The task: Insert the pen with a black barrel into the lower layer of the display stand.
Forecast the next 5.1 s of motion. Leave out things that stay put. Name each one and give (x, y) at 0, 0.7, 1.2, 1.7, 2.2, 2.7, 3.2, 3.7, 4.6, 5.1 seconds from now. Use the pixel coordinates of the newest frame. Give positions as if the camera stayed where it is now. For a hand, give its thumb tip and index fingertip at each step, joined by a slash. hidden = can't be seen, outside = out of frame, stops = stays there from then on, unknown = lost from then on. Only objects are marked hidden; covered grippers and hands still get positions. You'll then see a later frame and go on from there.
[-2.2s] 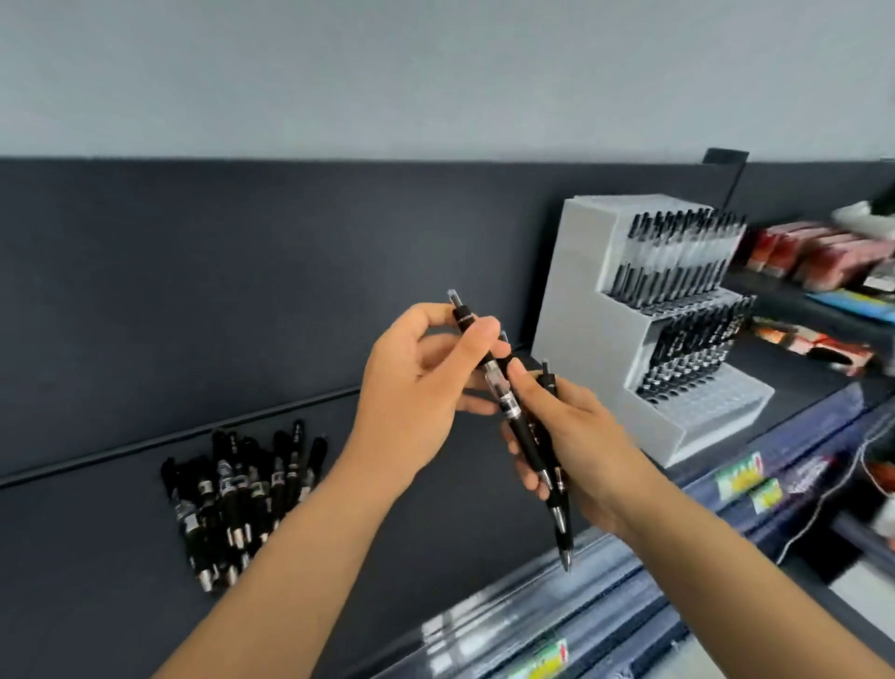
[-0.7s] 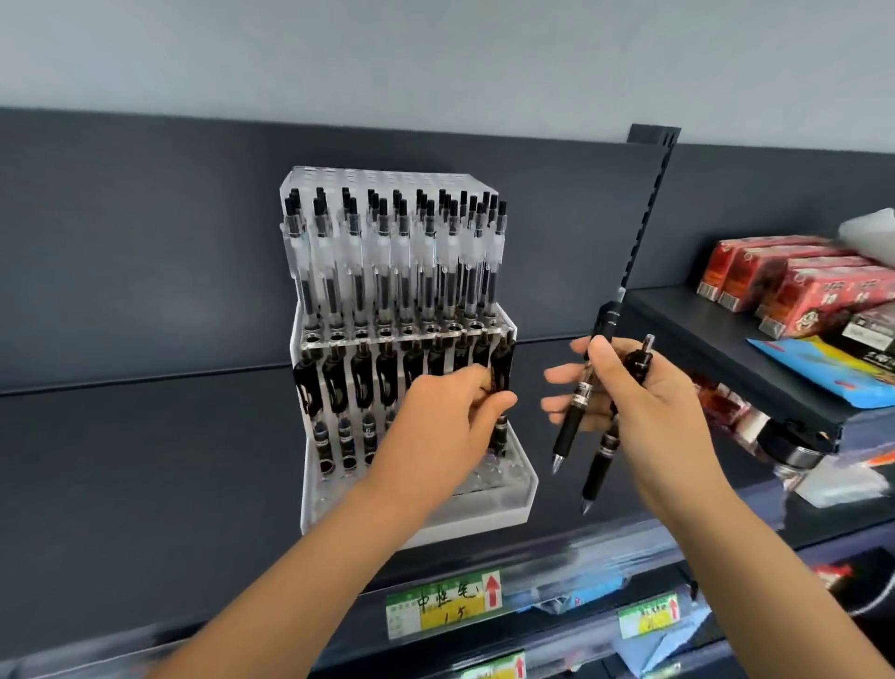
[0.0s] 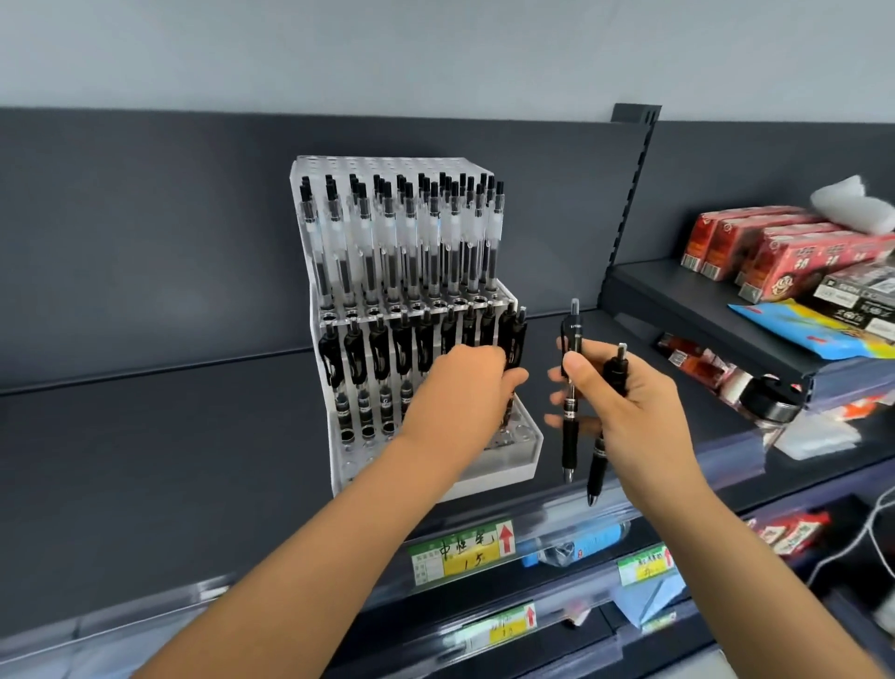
black retractable pen: (572, 389) (497, 340) (490, 333) (492, 363) (491, 362) (492, 368) (492, 368) (492, 368) hidden hidden
black retractable pen: (607, 424) (589, 390) (598, 339) (591, 324) (569, 328) (591, 334) (475, 339) (472, 371) hidden hidden
left hand: (527, 361)/(489, 388) (510, 343)/(522, 314) (510, 341)/(492, 322) (510, 369)/(492, 359) (510, 369)/(493, 378) (574, 381)/(535, 346) (484, 348)/(487, 326) (480, 384)/(470, 372) (165, 600)/(47, 555) outside
right hand: (570, 358)/(560, 351) (548, 313)/(515, 307) (606, 286)/(578, 301) (594, 284)/(569, 278) (564, 298)/(550, 282) (595, 299)/(583, 279) (547, 338)/(544, 322) (511, 435)/(505, 370) (222, 579)/(207, 479) outside

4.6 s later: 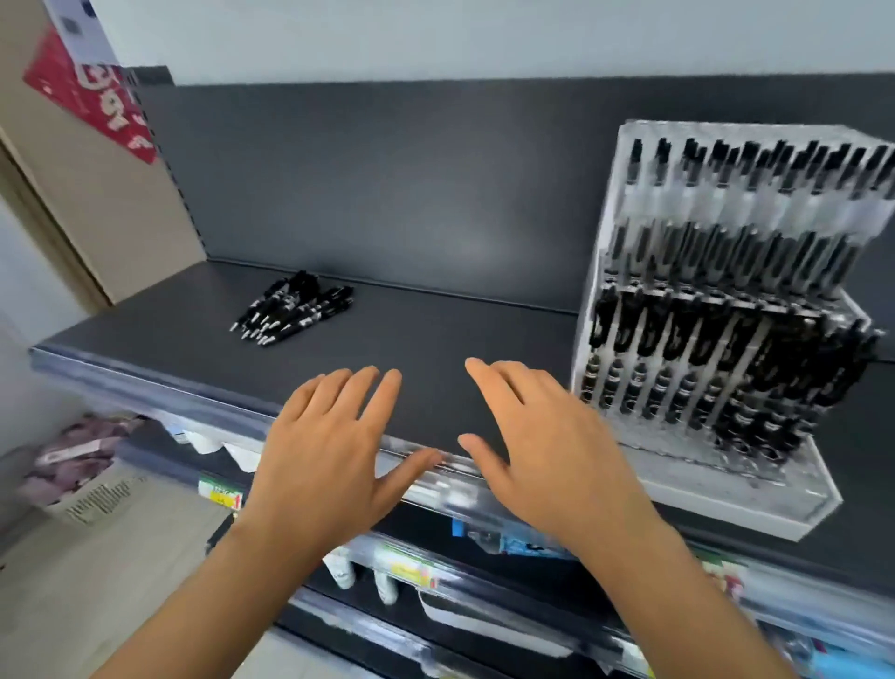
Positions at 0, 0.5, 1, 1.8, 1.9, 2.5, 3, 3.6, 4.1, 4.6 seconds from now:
black retractable pen: hidden hidden hidden hidden hidden (299, 265) (278, 227) (327, 239) (617, 353) (715, 329)
black retractable pen: hidden hidden hidden (342, 298) (343, 297) (314, 275) (339, 265) (381, 305) (763, 410) (881, 358)
black retractable pen: hidden hidden hidden (344, 351) (345, 349) (301, 305) (330, 296) (359, 364) (739, 513) (851, 471)
left hand: (433, 448)/(378, 385) (222, 357)/(201, 320) (287, 250)/(276, 242) (304, 250)/(314, 249) (304, 251)/(317, 250) (292, 240)/(307, 234) (267, 199)/(276, 193) (328, 200)/(346, 195) (639, 313)/(656, 277) (743, 283)/(740, 241)
right hand: (467, 455)/(477, 379) (267, 337)/(286, 301) (296, 294)/(322, 297) (340, 294)/(344, 292) (339, 290)/(342, 296) (302, 245)/(295, 254) (336, 239)/(327, 243) (393, 257)/(381, 292) (784, 360)/(726, 363) (865, 370)/(847, 337)

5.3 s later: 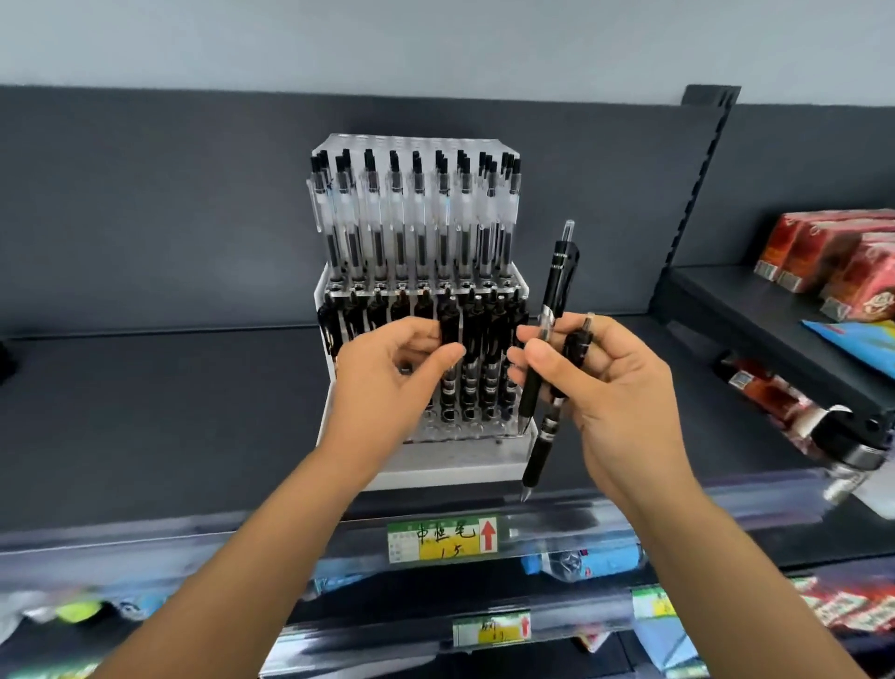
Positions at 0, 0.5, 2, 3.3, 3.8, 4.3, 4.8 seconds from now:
black retractable pen: (547, 325) (517, 342) (413, 333) (426, 361) stops
black retractable pen: (555, 406) (541, 420) (559, 366) (515, 402) (396, 320) (398, 346) (402, 354)
left hand: (462, 346)/(458, 331) (458, 355)/(430, 348) (417, 322)/(415, 283) (441, 397)/(409, 327) (425, 353)/(397, 312) (419, 362)/(400, 337) (428, 389)/(403, 378)
right hand: (536, 353)/(543, 331) (509, 370)/(512, 345) (551, 333)/(539, 316) (508, 385)/(519, 366) (452, 352)/(445, 325) (446, 445)/(444, 368) (438, 464)/(434, 379)

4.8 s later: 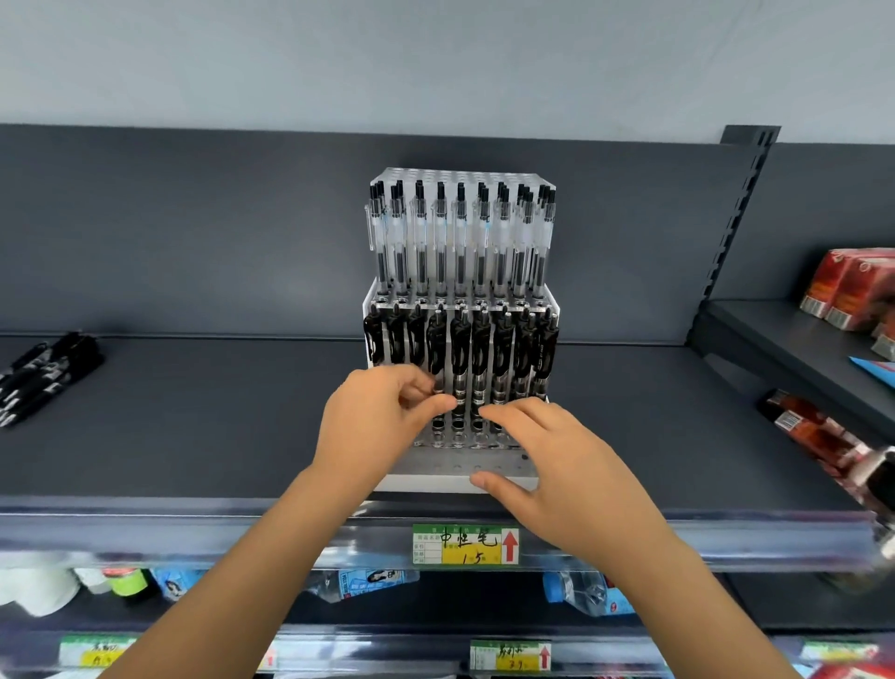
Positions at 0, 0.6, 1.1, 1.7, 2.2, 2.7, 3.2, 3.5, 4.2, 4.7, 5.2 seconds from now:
black retractable pen: hidden hidden hidden hidden hidden (90, 358) (30, 341) (26, 312) (151, 294) (350, 345) (410, 362)
black retractable pen: hidden hidden hidden hidden hidden (97, 370) (44, 362) (49, 349) (234, 363) (437, 374) (453, 368)
black retractable pen: hidden hidden hidden hidden hidden (108, 350) (60, 347) (63, 338) (249, 333) (456, 355) (478, 352)
left hand: (460, 398)/(437, 387) (270, 464)/(213, 410) outside (27, 313)/(34, 320) (58, 305)/(77, 307) (56, 309)/(73, 309) (28, 314)/(58, 305) (14, 290)/(35, 275) (145, 268)/(169, 258) (347, 326)/(351, 309) (421, 358)/(414, 350)
right hand: (465, 465)/(466, 387) (326, 463)/(321, 399) (20, 426)/(31, 397) (41, 360)/(83, 359) (78, 359)/(113, 345) (90, 329)/(84, 331) (37, 329)/(26, 324) (41, 321)/(33, 319) (229, 320)/(221, 315) (421, 353)/(430, 329) (443, 348)/(449, 322)

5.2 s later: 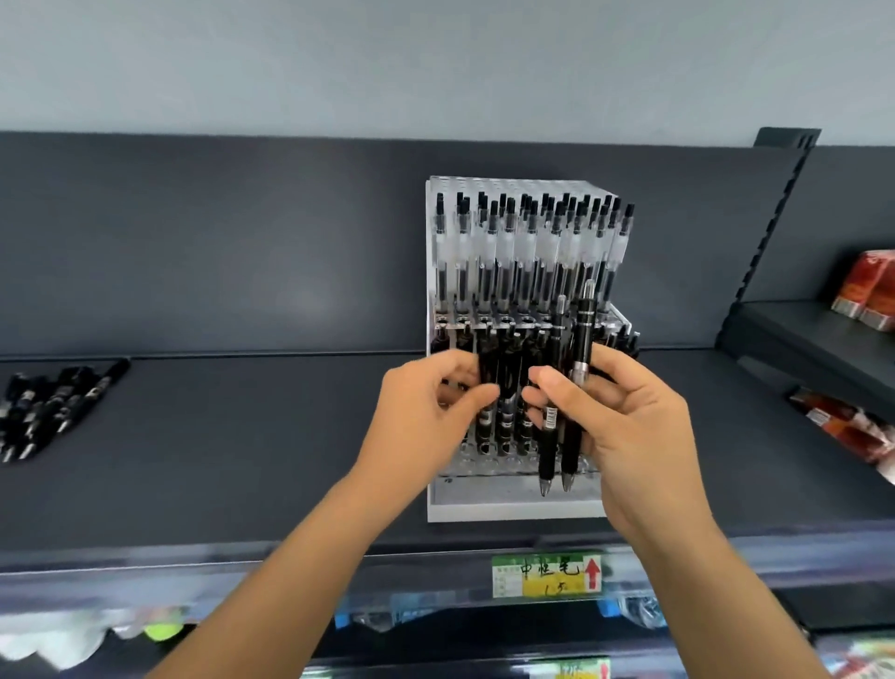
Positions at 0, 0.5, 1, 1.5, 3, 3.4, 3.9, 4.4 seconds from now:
black retractable pen: (552, 399) (544, 414) (530, 424) (483, 413) (467, 395) (468, 401) hidden hidden
black retractable pen: (579, 381) (572, 399) (559, 412) (547, 423) (554, 443) (541, 444) (483, 418) (439, 368)
left hand: (497, 383)/(494, 376) (502, 389)/(482, 401) (565, 454)/(540, 402) (505, 418)/(518, 388) (486, 411)/(464, 404) (488, 416)/(467, 392) (498, 434)/(498, 402) (453, 378)/(447, 353)
right hand: (540, 377)/(542, 348) (536, 392)/(535, 372) (534, 390)/(512, 383) (516, 408)/(502, 382) (533, 426)/(553, 401) (525, 434)/(531, 404) (508, 401)/(492, 375) (484, 487)/(496, 406)

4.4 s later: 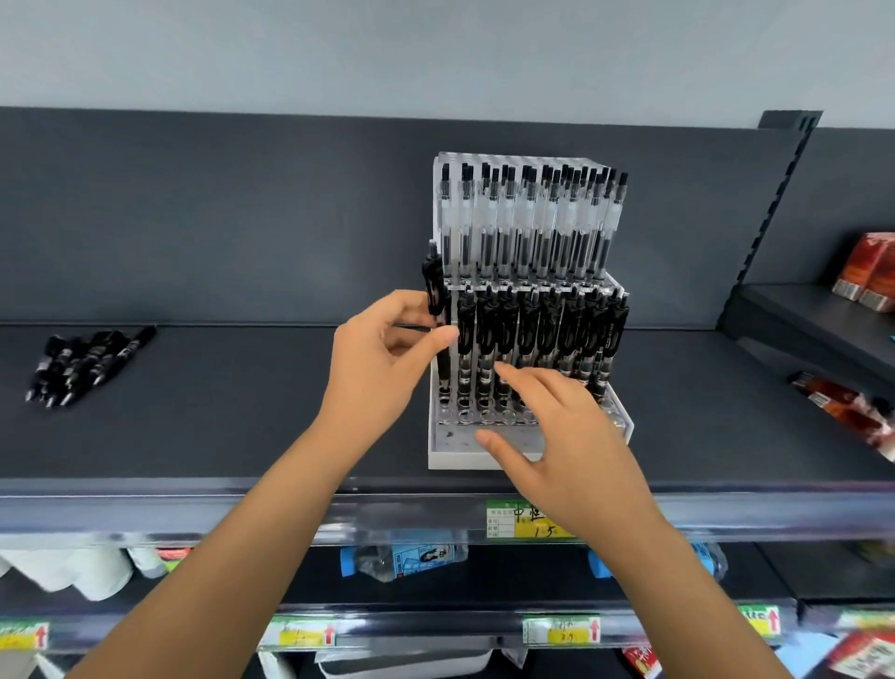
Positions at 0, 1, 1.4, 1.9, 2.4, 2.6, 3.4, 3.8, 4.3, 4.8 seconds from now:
black retractable pen: (439, 319) (445, 352) (445, 352) hidden hidden hidden hidden hidden hidden hidden
bunch of three black pens: hidden hidden hidden hidden hidden hidden (157, 360) (168, 360) (171, 363) (139, 328)
left hand: (453, 330)/(447, 306) (451, 384)/(435, 371) (405, 409)/(380, 373) (174, 413)/(157, 382) (52, 371)/(34, 340) (71, 375)/(68, 327) (64, 343)/(87, 303) (142, 330)/(148, 304) (140, 323)/(156, 311) (131, 300)/(149, 305)
right hand: (478, 428)/(492, 359) (478, 454)/(497, 367) (427, 453)/(450, 388) (220, 429)/(234, 366) (53, 351)/(82, 316) (65, 348)/(99, 328) (124, 340)/(157, 308) (132, 354)/(174, 336) (152, 355)/(174, 351) (131, 305)/(114, 317)

